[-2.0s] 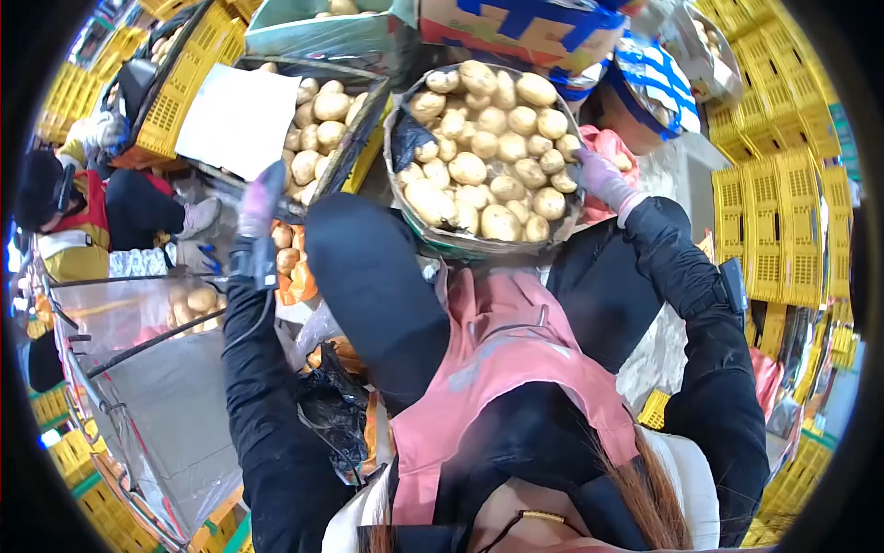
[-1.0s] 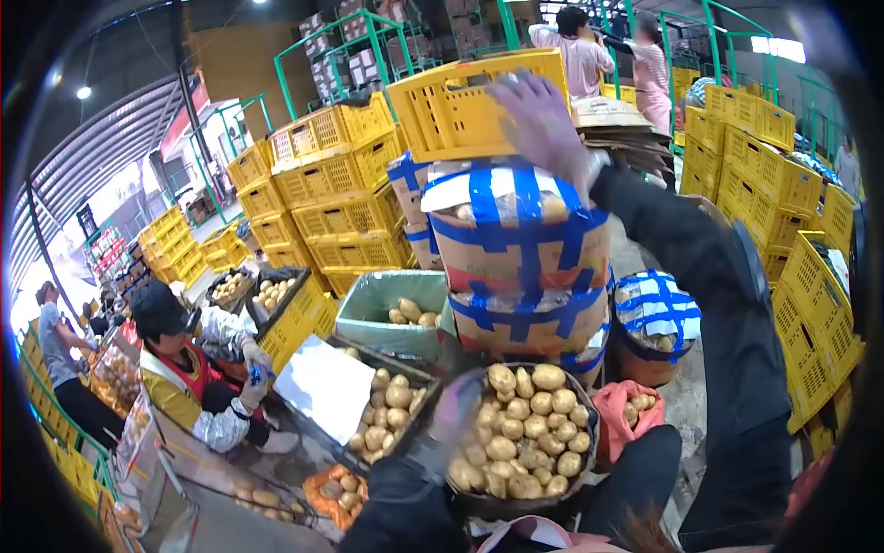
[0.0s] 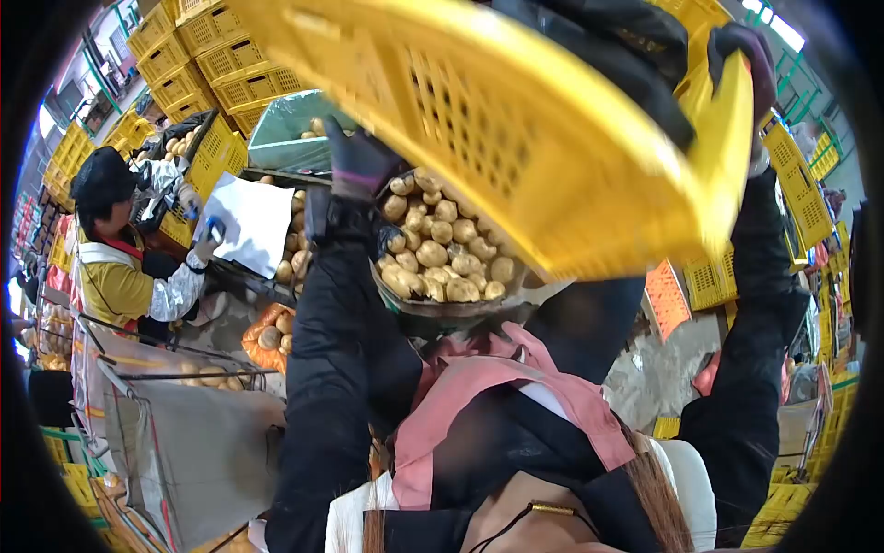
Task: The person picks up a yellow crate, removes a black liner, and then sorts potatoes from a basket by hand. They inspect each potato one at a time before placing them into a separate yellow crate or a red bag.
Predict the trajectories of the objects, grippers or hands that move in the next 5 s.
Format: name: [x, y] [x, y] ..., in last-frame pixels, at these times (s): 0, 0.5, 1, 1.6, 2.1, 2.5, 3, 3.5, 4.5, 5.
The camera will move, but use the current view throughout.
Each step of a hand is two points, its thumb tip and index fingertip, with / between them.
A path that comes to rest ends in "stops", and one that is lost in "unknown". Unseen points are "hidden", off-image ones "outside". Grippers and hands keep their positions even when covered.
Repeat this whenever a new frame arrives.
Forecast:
yellow plastic crate: [518, 138] [476, 246] [469, 231] [453, 232] stops
black plastic liner: [608, 55] [486, 212] [466, 243] [457, 241] [462, 213] [461, 194] [470, 192] [465, 195] [480, 237] [508, 218]
left hand: [328, 119]/[382, 101] [355, 267]/[381, 252] [338, 326]/[350, 313] [430, 158]/[420, 130] [336, 132]/[340, 123] [353, 89]/[346, 82] [339, 118]/[352, 93] [289, 218]/[301, 199] [543, 338]/[560, 314] [539, 256]/[544, 263]
right hand: [715, 37]/[725, 34] [630, 206]/[637, 197] [599, 205]/[594, 184] [514, 201]/[514, 185] [602, 191]/[601, 178] [587, 152]/[590, 151] [611, 158]/[611, 153] [575, 288]/[567, 271] [604, 249]/[617, 241] [602, 233]/[576, 244]

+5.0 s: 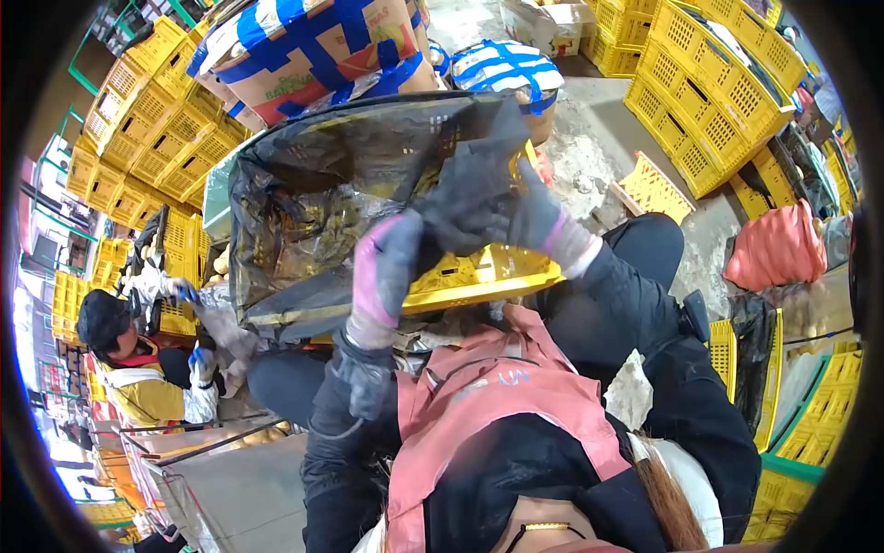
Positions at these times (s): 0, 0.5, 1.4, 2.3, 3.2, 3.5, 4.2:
yellow plastic crate: [394, 221] [397, 226] [408, 207] [431, 194] [667, 373] [636, 293] [617, 217]
black plastic liner: [387, 200] [395, 227] [408, 208] [430, 188] [672, 361] [636, 293] [616, 216]
left hand: [417, 228]/[431, 233] [470, 345]/[476, 321] [362, 352]/[336, 332] [271, 326]/[275, 305] [630, 318]/[623, 323] [606, 265]/[604, 255] [388, 280]/[362, 252]
right hand: [517, 163]/[494, 187] [572, 216]/[554, 216] [594, 168]/[584, 165] [616, 182]/[608, 164] [743, 464]/[739, 459] [677, 379]/[674, 376] [421, 211]/[414, 201]

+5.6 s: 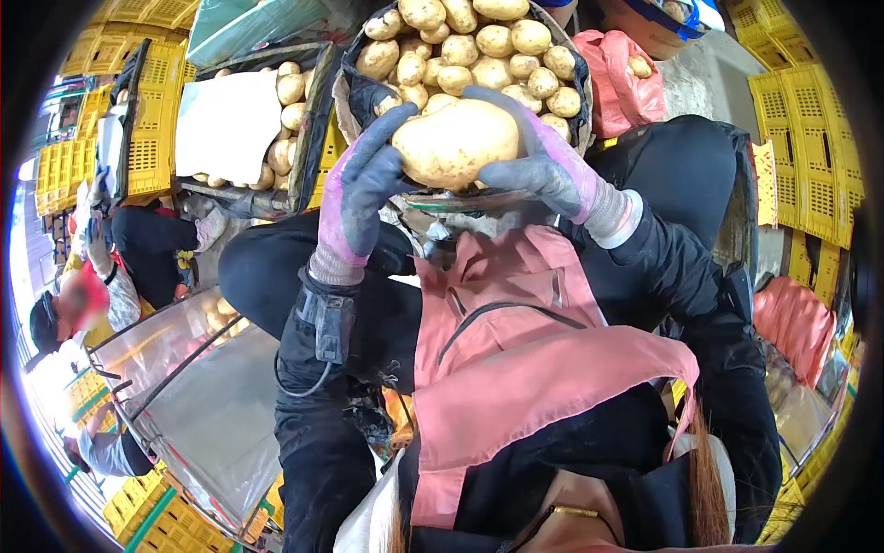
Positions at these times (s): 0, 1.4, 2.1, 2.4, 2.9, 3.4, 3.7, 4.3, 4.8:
oval potato: [421, 10] [415, 17] [437, 130] [351, 55] outside stops
oval potato: [500, 6] [500, 6] [500, 6] [500, 6] [512, 6] [463, 96] [455, 139] [794, 91] hidden
left hand: [400, 153]/[400, 113] [447, 19]/outside [458, 143]/[447, 110] [317, 36]/[341, 28] [505, 10]/outside [449, 39]/[471, 57] [484, 177]/[442, 92] [287, 89]/[312, 64] unknown
right hand: [486, 177]/[473, 98] [519, 79]/[509, 68] [531, 110]/[491, 102] [500, 115]/[475, 104] [505, 93]/[489, 87] [553, 65]/[519, 59] [530, 133]/[493, 101] [778, 117]/[765, 86] [679, 233]/[669, 229]

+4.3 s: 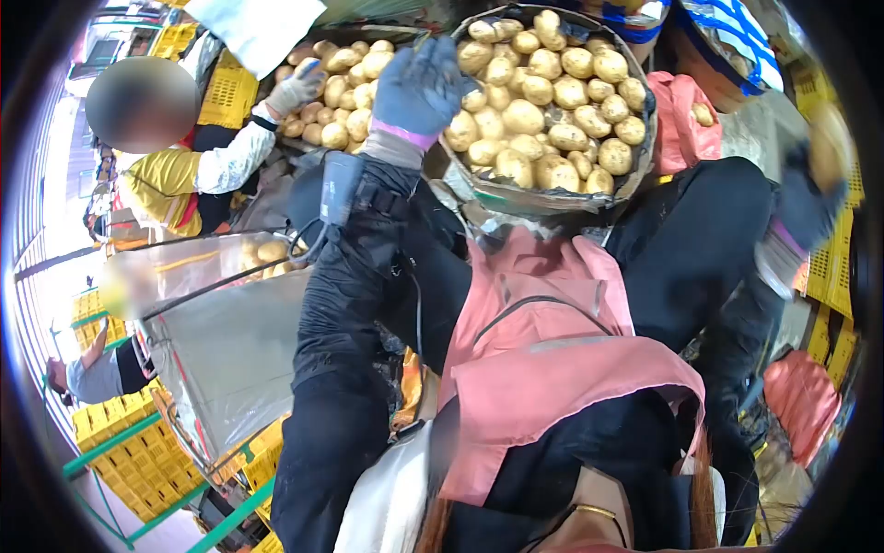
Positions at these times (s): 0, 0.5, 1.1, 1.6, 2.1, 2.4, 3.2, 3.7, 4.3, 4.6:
pale oval potato: hidden hidden hidden hidden hidden hidden [499, 47] [498, 83] [508, 156] [520, 153]
large plump potato: [557, 174] [557, 174] [557, 174] [557, 174] [557, 174] [557, 174] [557, 174] [547, 165] [541, 81] [547, 88]
left hand: [403, 51]/[429, 38] [88, 194]/[81, 175] [109, 173]/[103, 128] [395, 36]/[411, 29] [527, 117]/[537, 104] [563, 96]/[555, 88] [487, 50]/[503, 39] [494, 65]/[501, 53] [528, 105]/[521, 75] [550, 125]/[515, 63]
right hand: [812, 166]/[804, 138] [714, 280]/[705, 275] [768, 156]/[773, 126] [636, 114]/[628, 98] [573, 104]/[574, 83] [614, 101]/[612, 91] [584, 90]/[577, 82] [542, 175]/[553, 144] [578, 98]/[561, 53] [565, 125]/[564, 52]

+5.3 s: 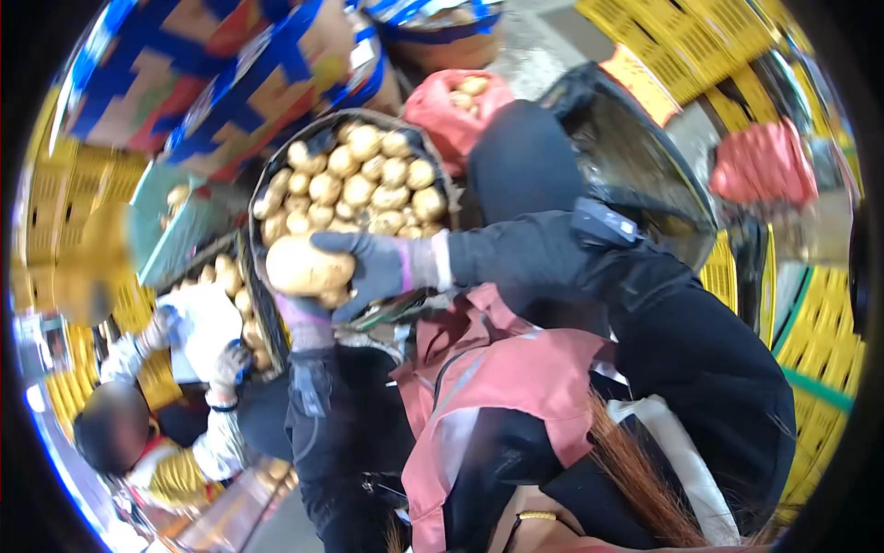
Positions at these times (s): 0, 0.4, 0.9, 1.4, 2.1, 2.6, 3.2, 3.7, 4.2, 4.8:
pale oval potato: [331, 293] [564, 63] hidden hidden hidden hidden hidden hidden hidden hidden
large plump potato: [307, 264] [636, 68] hidden hidden hidden hidden hidden hidden hidden hidden
pale oval potato: [365, 289] [365, 289] [364, 272] [251, 279] [329, 305] [301, 290] [315, 163] hidden hidden hidden
round potato: [363, 141] [363, 141] [363, 141] [349, 138] [328, 237] [368, 307] [403, 195] hidden hidden hidden
speckled oval potato: hidden hidden hidden hidden hidden hidden hidden hidden [257, 209] [250, 297]
left hand: [275, 266]/[290, 240] [305, 264]/[301, 254] [380, 289]/[351, 262] [233, 281]/[248, 258] [292, 267]/[296, 236] [219, 279]/[237, 265] [261, 246]/[268, 223] [204, 303]/[206, 276] [191, 279]/[196, 260] [246, 292]/[225, 275]
right hand: [322, 243]/[294, 252] [641, 101]/[589, 58] [633, 164]/[622, 154] [355, 157]/[341, 137] [313, 225]/[297, 224] [311, 301]/[297, 279] [346, 161]/[333, 148] [594, 123]/[586, 116] [268, 218]/[246, 199] [291, 177]/[279, 167]

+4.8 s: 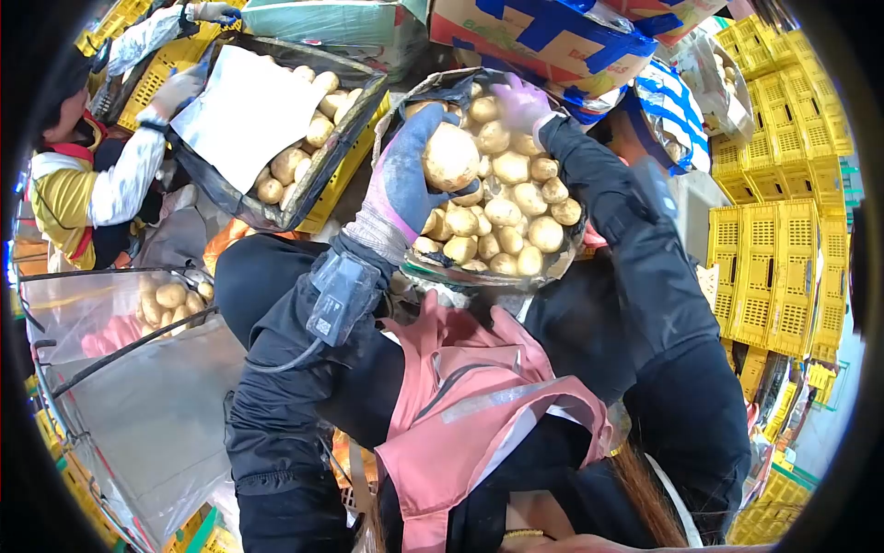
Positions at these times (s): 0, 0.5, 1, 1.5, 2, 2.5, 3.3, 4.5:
speckled oval potato: [449, 156] [451, 194] [410, 144] [458, 227] [480, 213] [530, 178] [744, 274] hidden
smooth oval potato: hidden hidden [420, 194] [494, 170] [573, 186] [550, 250] [715, 303] hidden
left hand: [465, 152]/[441, 106] [451, 149]/[466, 151] [401, 108]/[415, 90] [502, 183]/[484, 145] [502, 190]/[510, 157] [523, 144]/[521, 105] [437, 120]/[452, 96] [489, 176]/[458, 144]
right hand: [498, 103]/[495, 85] [526, 135]/[528, 99] [419, 216]/[433, 177] [501, 196]/[506, 132] [612, 176]/[572, 153] [554, 202]/[516, 167] [748, 287]/[748, 270] [480, 136]/[471, 152]

